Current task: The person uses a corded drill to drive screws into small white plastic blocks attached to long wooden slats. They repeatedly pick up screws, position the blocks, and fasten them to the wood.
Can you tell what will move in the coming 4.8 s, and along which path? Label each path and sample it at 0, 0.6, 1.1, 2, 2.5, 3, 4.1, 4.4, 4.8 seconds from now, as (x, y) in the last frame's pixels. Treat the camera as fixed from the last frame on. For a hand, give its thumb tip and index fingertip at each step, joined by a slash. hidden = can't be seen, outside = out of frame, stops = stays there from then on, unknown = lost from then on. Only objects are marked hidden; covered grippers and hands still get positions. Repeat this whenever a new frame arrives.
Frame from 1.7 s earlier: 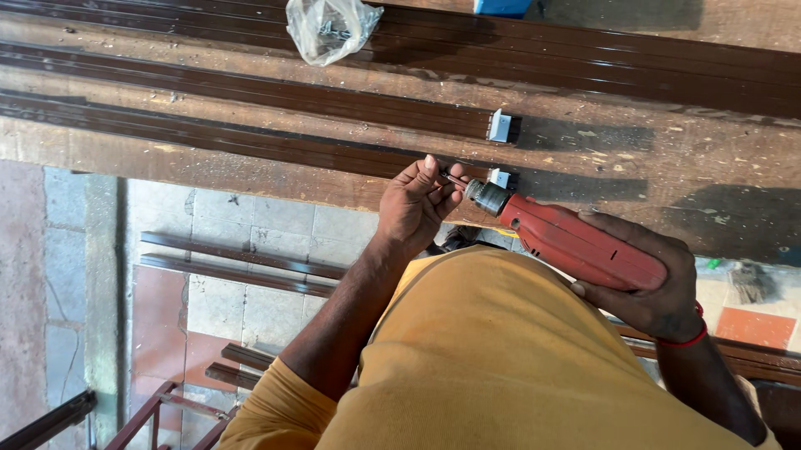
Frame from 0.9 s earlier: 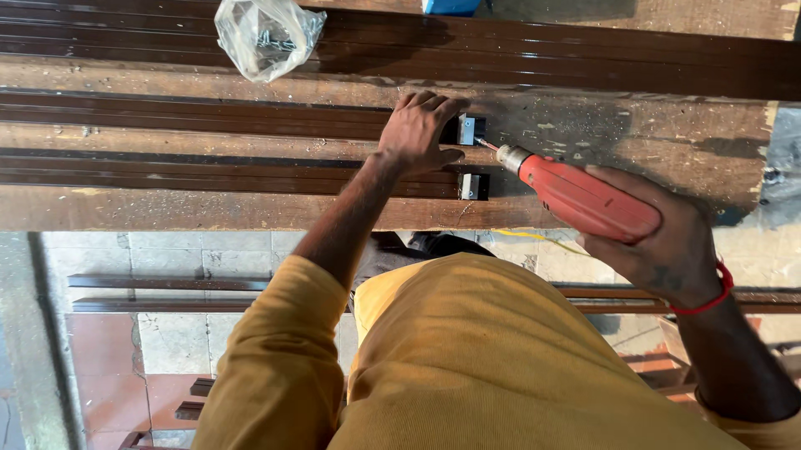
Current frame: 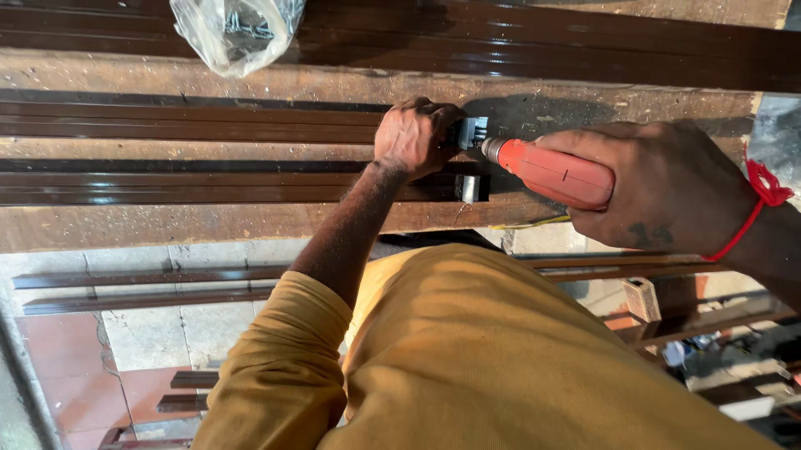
red corded drill: (553, 172) (533, 183) (528, 175) (588, 186) (585, 181) (582, 174) (595, 235) (578, 209) (558, 198)
long brown slat with white blocks: (238, 124) (222, 117) (183, 144) (12, 217) (12, 217) (12, 217) (12, 217) (12, 217) (261, 124)
small metal screw: hidden hidden hidden hidden hidden hidden (459, 145) (489, 135) (485, 132)
left hand: (458, 145)/(460, 111) (464, 158)/(466, 114) (459, 145)/(460, 110) (242, 7)/(228, 2) outside (388, 144)/(400, 157) (446, 162)/(446, 145) (463, 149)/(452, 86) (471, 146)/(447, 105)
right hand: (577, 211)/(548, 145) (566, 232)/(523, 159) (549, 213)/(518, 152) (581, 218)/(594, 167) unknown

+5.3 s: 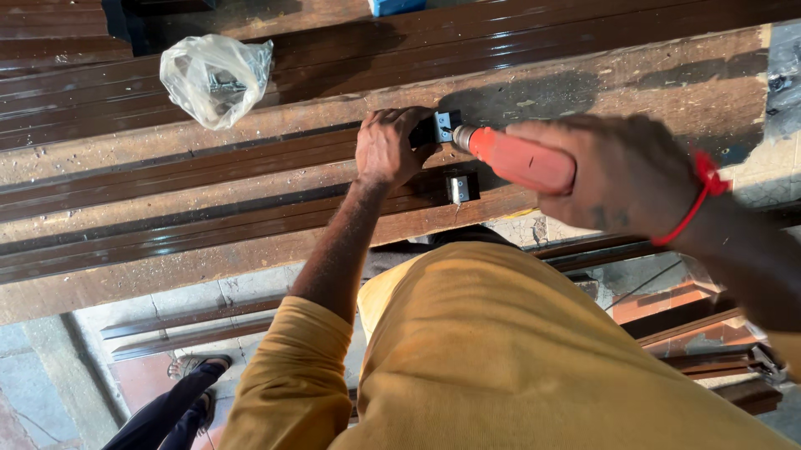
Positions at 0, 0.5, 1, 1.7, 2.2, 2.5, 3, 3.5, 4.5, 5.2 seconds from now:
red corded drill: (519, 159) (519, 137) (522, 140) (532, 133) (535, 129) (537, 127) (528, 125) (519, 133) (596, 112) (604, 119)
long brown slat with white blocks: (225, 166) (216, 152) (218, 144) (218, 143) (208, 144) (205, 145) (201, 146) (207, 170) (225, 208) (211, 205)
long brown slat with white blocks: (232, 228) (232, 228) (232, 228) (232, 228) (232, 228) (232, 228) (232, 228) (232, 228) (219, 227) (211, 230)
left hand: (438, 148)/(428, 110) (444, 148)/(437, 114) (443, 148)/(436, 115) (445, 151)/(438, 115) (446, 147)/(441, 113) (447, 147)/(442, 112) (448, 148)/(443, 112) (438, 144)/(433, 110) (415, 203)/(406, 135) (389, 206)/(386, 133)
right hand: (537, 197)/(514, 131) (570, 159)/(507, 111) (572, 159)/(483, 121) (574, 155)/(490, 115) (581, 139)/(503, 113) (579, 139)/(498, 112) (567, 141)/(488, 115) (566, 156)/(506, 107) (601, 112)/(656, 73) (457, 189)/(463, 157)

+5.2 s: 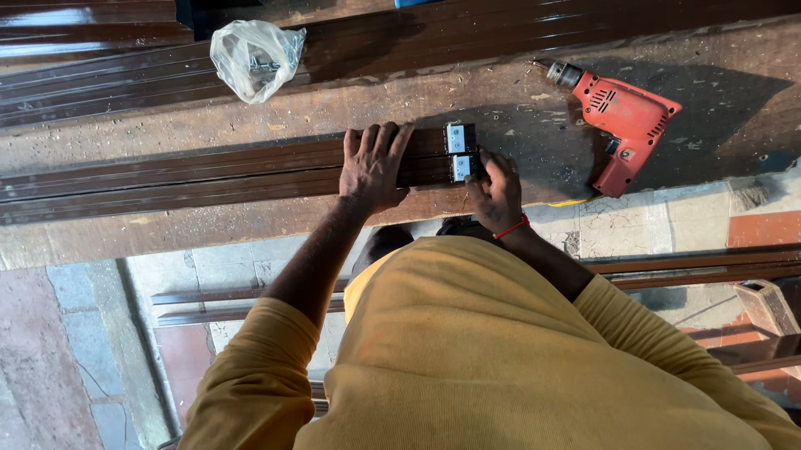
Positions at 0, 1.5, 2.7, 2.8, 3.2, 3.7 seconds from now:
long brown slat with white blocks: (238, 162) (238, 161) (237, 156) (227, 153) (213, 155) (222, 161)
long brown slat with white blocks: (238, 189) (226, 178) (224, 175) (215, 172) (198, 179) (208, 181)
left hand: (404, 191)/(405, 120) (406, 175)/(405, 110) (400, 173)/(390, 97) (378, 183)/(370, 129) (330, 201)/(305, 167) (309, 180)/(294, 122)
right hand: (470, 178)/(478, 147) (477, 133)/(477, 131) (462, 156)/(461, 90) (467, 158)/(466, 94) (488, 148)/(485, 99) (490, 155)/(487, 94)

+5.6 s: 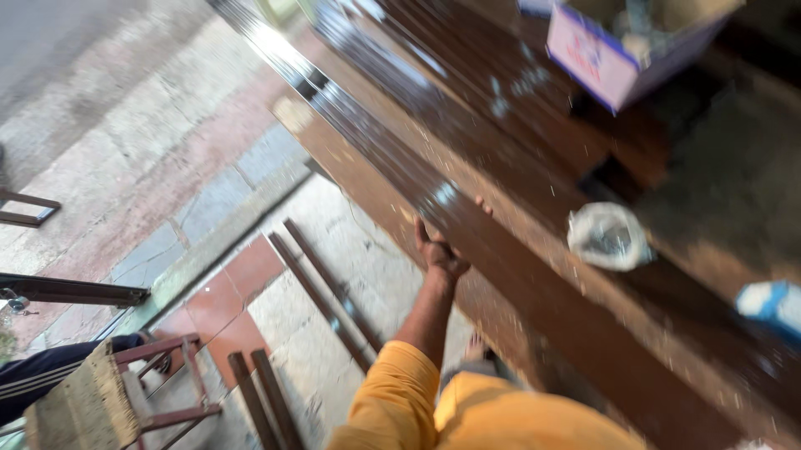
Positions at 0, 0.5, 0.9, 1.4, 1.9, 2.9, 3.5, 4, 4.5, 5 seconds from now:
long brown slat with white blocks: (482, 225) (469, 209) (483, 205) stops
long brown slat with white blocks: (466, 240) (456, 222) (468, 219) stops
left hand: (422, 215)/(468, 197) (427, 214)/(459, 215) (451, 208)/(468, 208) (469, 231)/(451, 209) (569, 285)/(596, 236) (629, 324)/(697, 274) (630, 317)/(692, 271) (499, 385)/(502, 366) (387, 386)/(385, 378) (340, 314)/(337, 311)

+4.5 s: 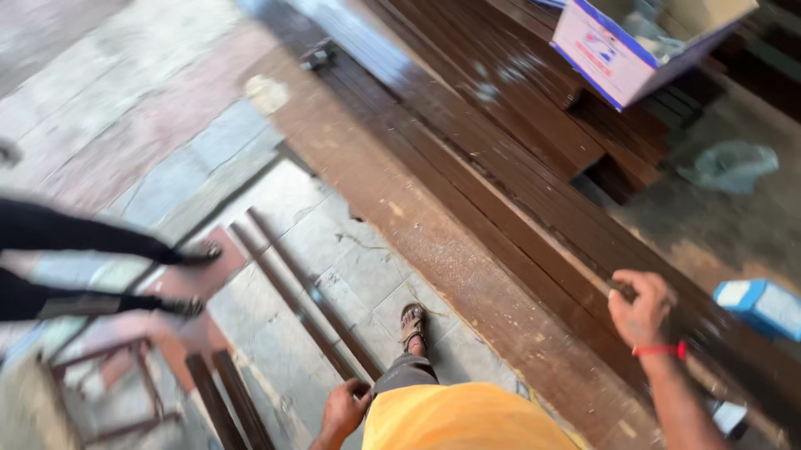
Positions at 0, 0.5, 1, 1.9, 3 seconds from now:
left hand: (373, 386)/(370, 377) (321, 312)/(317, 308) (329, 322)/(326, 317) (231, 259)/(225, 262) (183, 115)/(188, 119)
right hand: (613, 290)/(614, 276) (609, 281)/(631, 272) (616, 287)/(637, 275) (315, 163)/(315, 154) (291, 126)/(298, 127)

